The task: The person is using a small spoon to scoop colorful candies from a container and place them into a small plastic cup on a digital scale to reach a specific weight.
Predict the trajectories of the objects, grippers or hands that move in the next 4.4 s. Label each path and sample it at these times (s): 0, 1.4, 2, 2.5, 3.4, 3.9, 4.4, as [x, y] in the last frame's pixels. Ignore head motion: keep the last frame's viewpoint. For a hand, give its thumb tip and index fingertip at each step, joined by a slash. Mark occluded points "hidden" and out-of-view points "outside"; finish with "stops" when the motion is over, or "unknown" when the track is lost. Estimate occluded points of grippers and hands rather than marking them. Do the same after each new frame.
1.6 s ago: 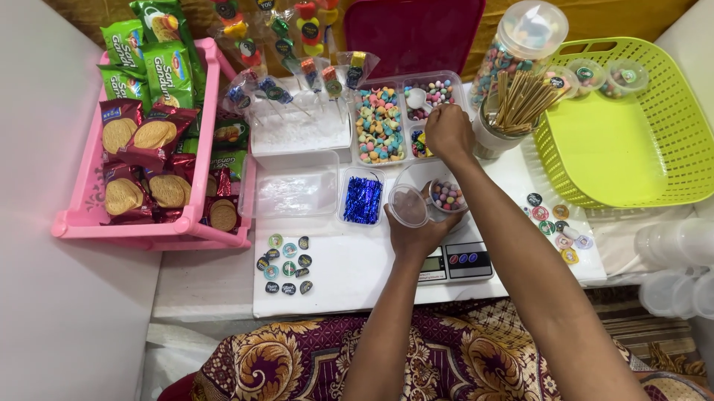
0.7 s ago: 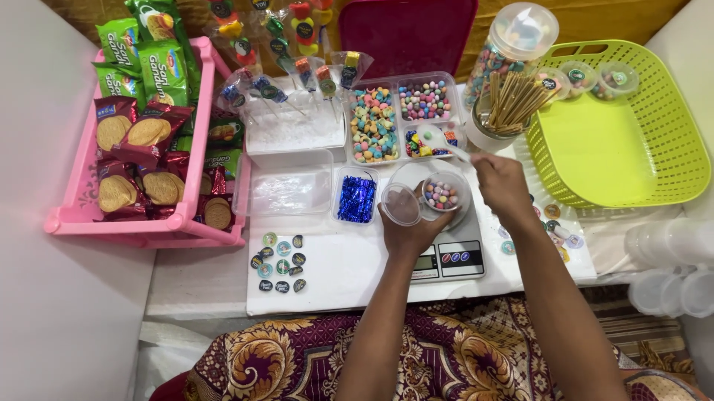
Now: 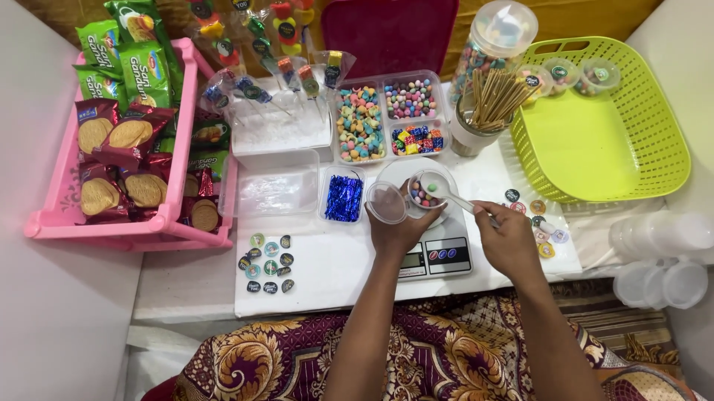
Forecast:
small clear plastic spoon: [454, 197] [449, 202] [454, 196] [453, 197] [458, 162] [439, 107] [430, 106]
right hand: [478, 213]/[470, 209] [462, 209]/[449, 205] [468, 198]/[460, 206] [468, 202]/[459, 209] [477, 175]/[465, 166] [433, 124]/[434, 116] [432, 121]/[433, 134]

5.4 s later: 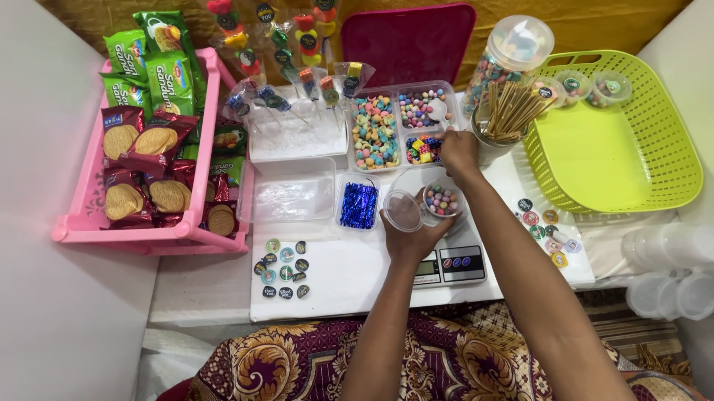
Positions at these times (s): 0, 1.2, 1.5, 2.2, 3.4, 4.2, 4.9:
small clear plastic spoon: [443, 120] [461, 209] [459, 209] [458, 210] [446, 132] [431, 118] [432, 124]
right hand: [453, 132]/[436, 139] [492, 221]/[485, 234] [486, 223]/[479, 234] [489, 221]/[486, 229] [455, 152]/[457, 145] [442, 125]/[436, 131] [447, 139]/[437, 146]

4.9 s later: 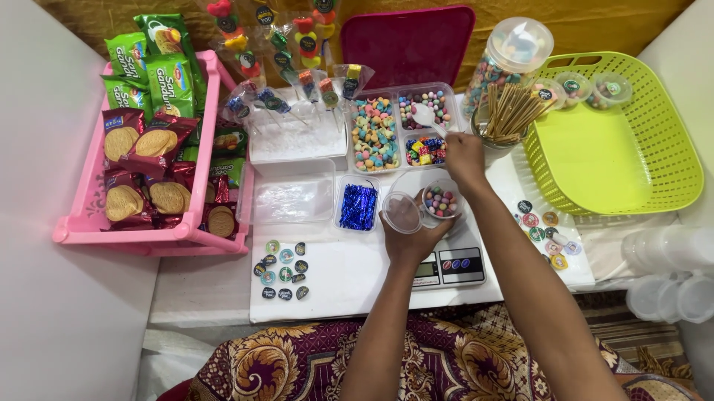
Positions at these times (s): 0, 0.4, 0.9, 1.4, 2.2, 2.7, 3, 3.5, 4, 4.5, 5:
small clear plastic spoon: [435, 126] [468, 174] [484, 201] [485, 200] [486, 198] [479, 207] [477, 208] [477, 205] [475, 212] [478, 210] [476, 205]
round pink candy: [414, 110] [458, 164] [462, 192] [459, 190] hidden hidden hidden hidden hidden hidden hidden
right hand: [450, 141]/[439, 148] [500, 188]/[485, 197] [512, 216]/[498, 216] [512, 217]/[503, 214] [509, 211]/[509, 209] [494, 220]/[497, 213] [491, 219]/[495, 212] [490, 217]/[493, 209] [488, 220]/[494, 214] [490, 219]/[494, 213] [488, 215]/[495, 208]

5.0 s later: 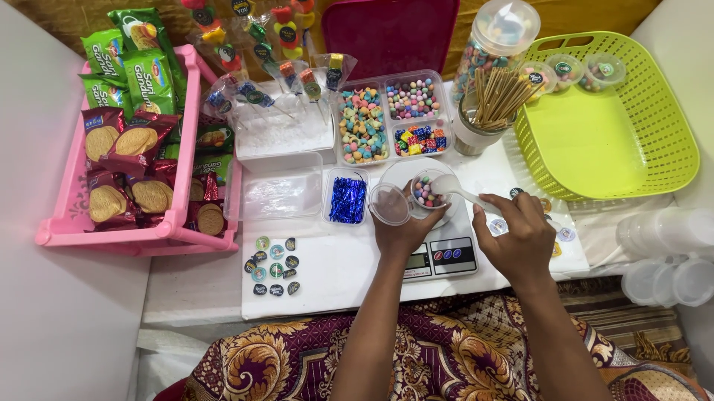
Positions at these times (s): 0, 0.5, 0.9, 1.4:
small clear plastic spoon: [465, 194] [468, 191] [454, 147] [420, 109]
right hand: [477, 204]/[484, 197] [480, 202]/[488, 195] [472, 163]/[471, 159] [429, 114]/[426, 125]

